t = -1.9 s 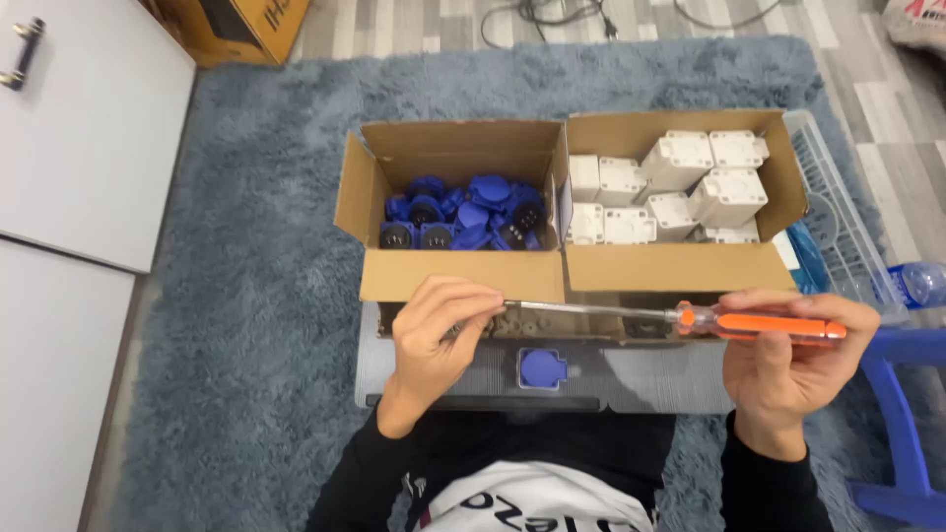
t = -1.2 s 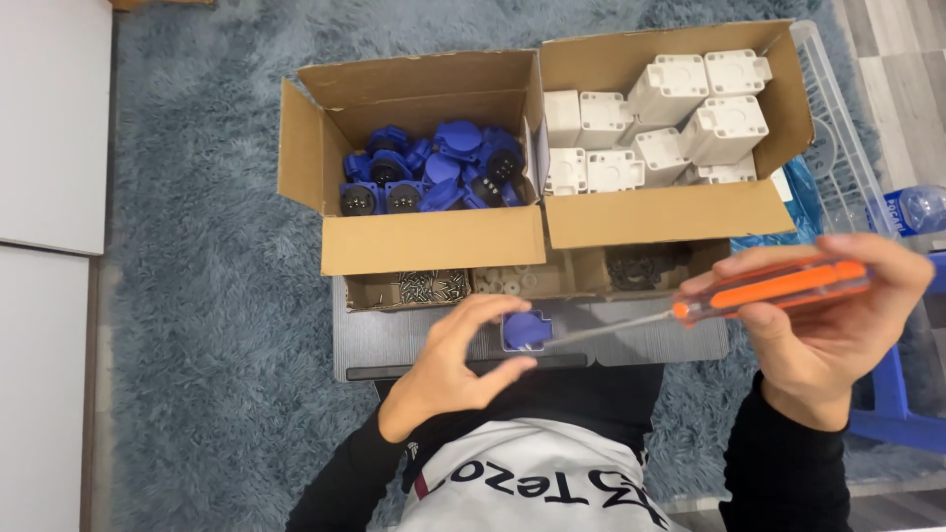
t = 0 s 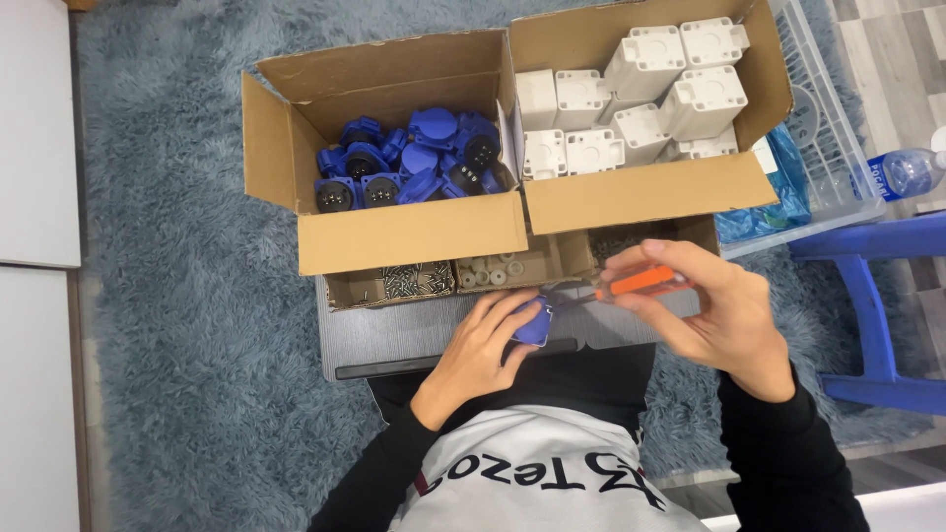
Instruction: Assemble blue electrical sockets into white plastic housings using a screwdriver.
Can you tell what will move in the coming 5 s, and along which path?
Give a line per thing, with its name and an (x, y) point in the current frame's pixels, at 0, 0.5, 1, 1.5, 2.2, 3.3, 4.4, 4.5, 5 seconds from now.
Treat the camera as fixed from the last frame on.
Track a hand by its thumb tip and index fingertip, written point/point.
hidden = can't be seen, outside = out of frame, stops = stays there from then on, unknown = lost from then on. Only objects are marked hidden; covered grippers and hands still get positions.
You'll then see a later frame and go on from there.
orange-handled screwdriver: (621, 287) (594, 284) (593, 291) (596, 293) (599, 303) (601, 306) (579, 299) (582, 306) (594, 299)
right hand: (623, 302)/(644, 246) (604, 305)/(591, 252) (572, 305)/(576, 248) (583, 307)/(585, 259) (617, 333)/(592, 283) (593, 318)/(578, 282) (570, 308)/(594, 270) (564, 334)/(588, 271) (609, 325)/(586, 277)

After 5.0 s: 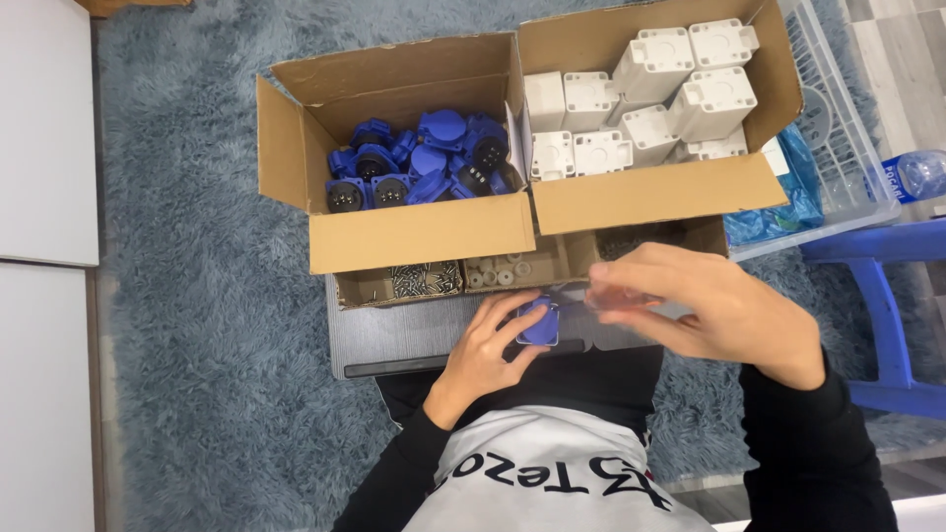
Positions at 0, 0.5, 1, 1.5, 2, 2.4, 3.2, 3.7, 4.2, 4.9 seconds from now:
orange-handled screwdriver: (600, 297) (603, 306) (601, 293) (601, 295) (603, 311) (597, 312) (479, 303) (443, 284) (447, 282) (568, 300)
blue socket in white housing: (538, 322) (538, 322) (534, 324) (532, 325) (529, 328) (528, 328) (524, 335) hidden hidden (518, 337)
left hand: (547, 342)/(545, 309) (547, 342)/(545, 309) (547, 343)/(543, 311) (544, 347)/(539, 313) (542, 347)/(538, 316) (541, 346)/(536, 315) (539, 349)/(536, 320) (542, 346)/(538, 314) (543, 348)/(538, 320) (406, 330)/(388, 305)
right hand: (615, 324)/(592, 275) (626, 328)/(593, 285) (583, 291)/(615, 246) (591, 306)/(624, 253) (601, 312)/(630, 261) (604, 339)/(617, 292) (492, 322)/(495, 309) (439, 299)/(449, 278) (438, 298)/(449, 276) (608, 312)/(637, 291)

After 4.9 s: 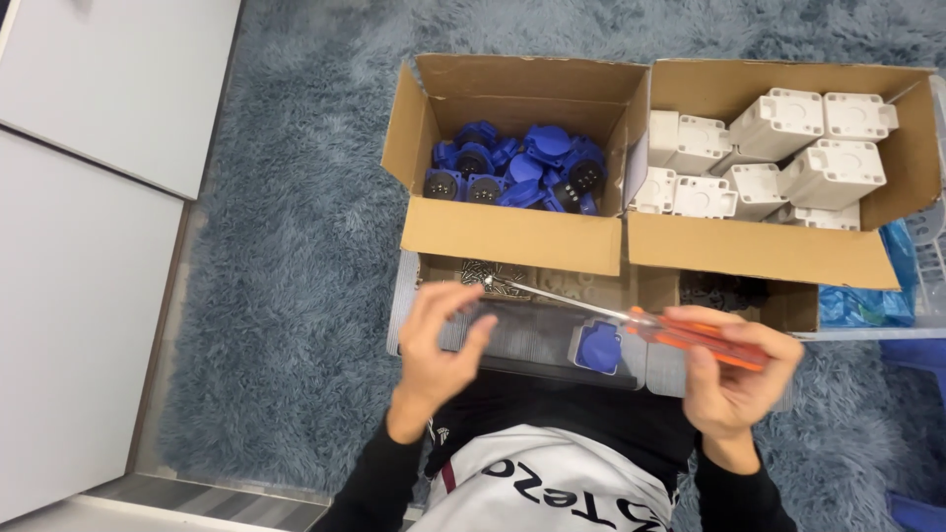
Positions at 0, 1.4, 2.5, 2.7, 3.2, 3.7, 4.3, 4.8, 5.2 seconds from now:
orange-handled screwdriver: (658, 327) (753, 345) (814, 370) (802, 357) (761, 326) (725, 324) (727, 313) stops
small metal screw: (489, 279) (548, 298) (660, 358) (665, 348) (663, 327) hidden hidden hidden hidden
left hand: (490, 318)/(480, 291) (538, 296)/(535, 305) (589, 370)/(620, 356) (609, 368)/(623, 338) (626, 372)/(613, 336) stops
right hand: (700, 348)/(734, 334) (828, 372)/(862, 353) (858, 390)/(933, 353) (837, 376)/(907, 337) (772, 341)/(825, 293) (723, 349)/(744, 288) (724, 341)/(712, 274) (680, 321)/(709, 268) (703, 326)/(715, 273)

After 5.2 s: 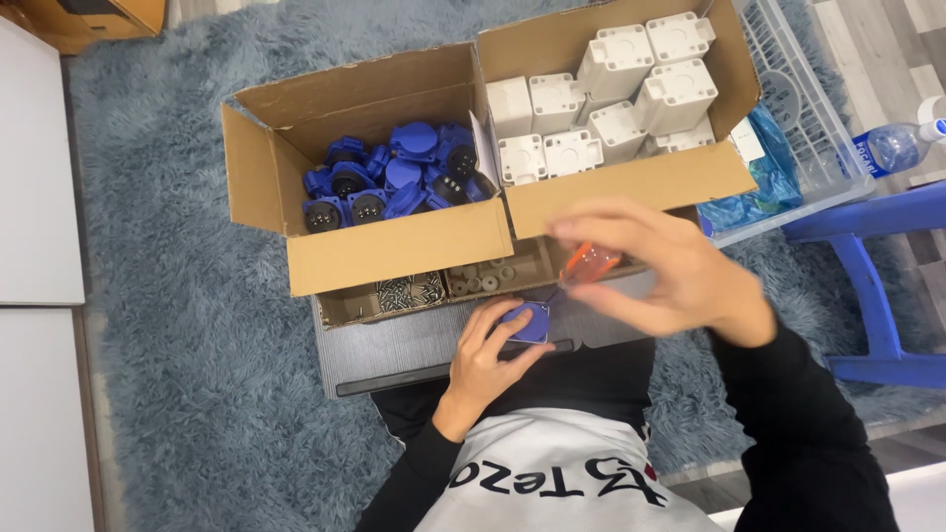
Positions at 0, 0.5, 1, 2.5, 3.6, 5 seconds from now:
orange-handled screwdriver: (582, 267) (579, 275) (585, 271) (574, 274) (577, 289) (580, 289)
right hand: (574, 289)/(560, 239) (562, 292)/(558, 249) (594, 289)/(555, 226) (552, 278)/(552, 247) (538, 303)/(564, 253) (566, 297)/(550, 261)

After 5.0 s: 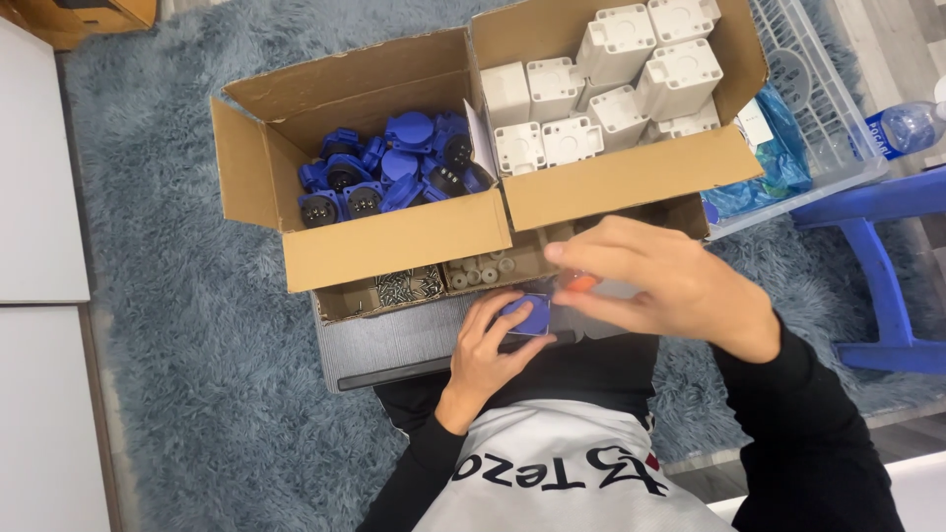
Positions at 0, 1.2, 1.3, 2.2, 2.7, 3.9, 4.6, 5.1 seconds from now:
orange-handled screwdriver: (576, 282) (464, 292) (446, 288) (477, 289) (509, 291) (601, 284) (678, 300) (655, 290)
blue socket in white housing: (528, 313) (515, 321) (515, 321) (521, 324) (500, 335) (500, 335) (513, 321) (530, 316)
small metal screw: hidden hidden hidden (356, 288) (378, 289) (409, 314) (510, 348) (545, 312)
left hand: (551, 334)/(532, 307) (554, 333)/(532, 299) (554, 331)/(532, 298) (549, 341)/(528, 303) (415, 341)/(391, 325) (399, 321)/(398, 323) (526, 379)/(512, 326) (523, 338)/(548, 311)
right hand: (563, 290)/(544, 255) (474, 307)/(491, 301) (450, 303)/(464, 301) (506, 296)/(526, 280) (544, 295)/(559, 282) (668, 292)/(689, 258) (717, 294)/(780, 236) (679, 298)/(726, 245)

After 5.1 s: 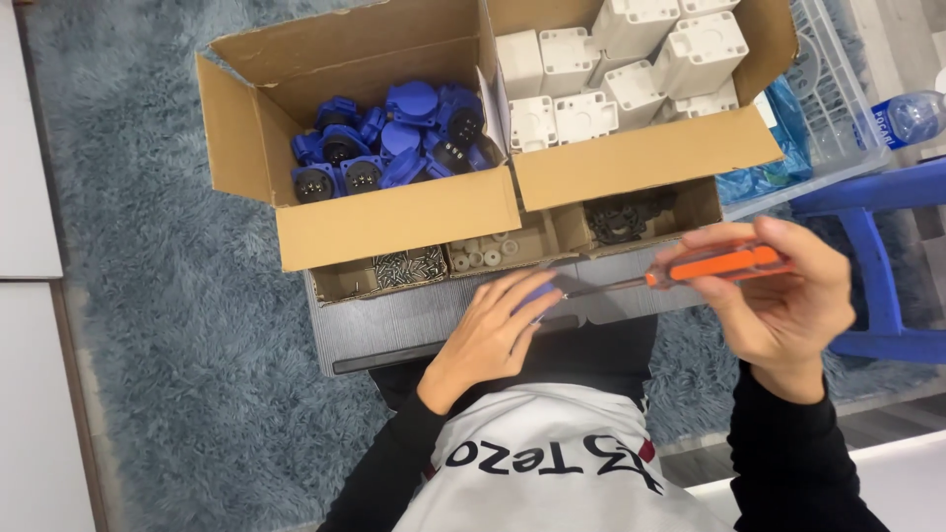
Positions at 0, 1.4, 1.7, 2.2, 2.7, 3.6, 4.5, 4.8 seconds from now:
orange-handled screwdriver: (683, 273) (610, 260) (601, 259) (613, 251) (609, 262) (605, 270) stops
left hand: (530, 322)/(557, 295) (535, 323)/(536, 290) stops
right hand: (705, 282)/(764, 227) (623, 279)/(596, 211) (598, 281)/(591, 222) (620, 277)/(597, 199) (576, 279)/(593, 225) (586, 282)/(586, 242) (597, 283)/(580, 230) (573, 270)/(586, 228)

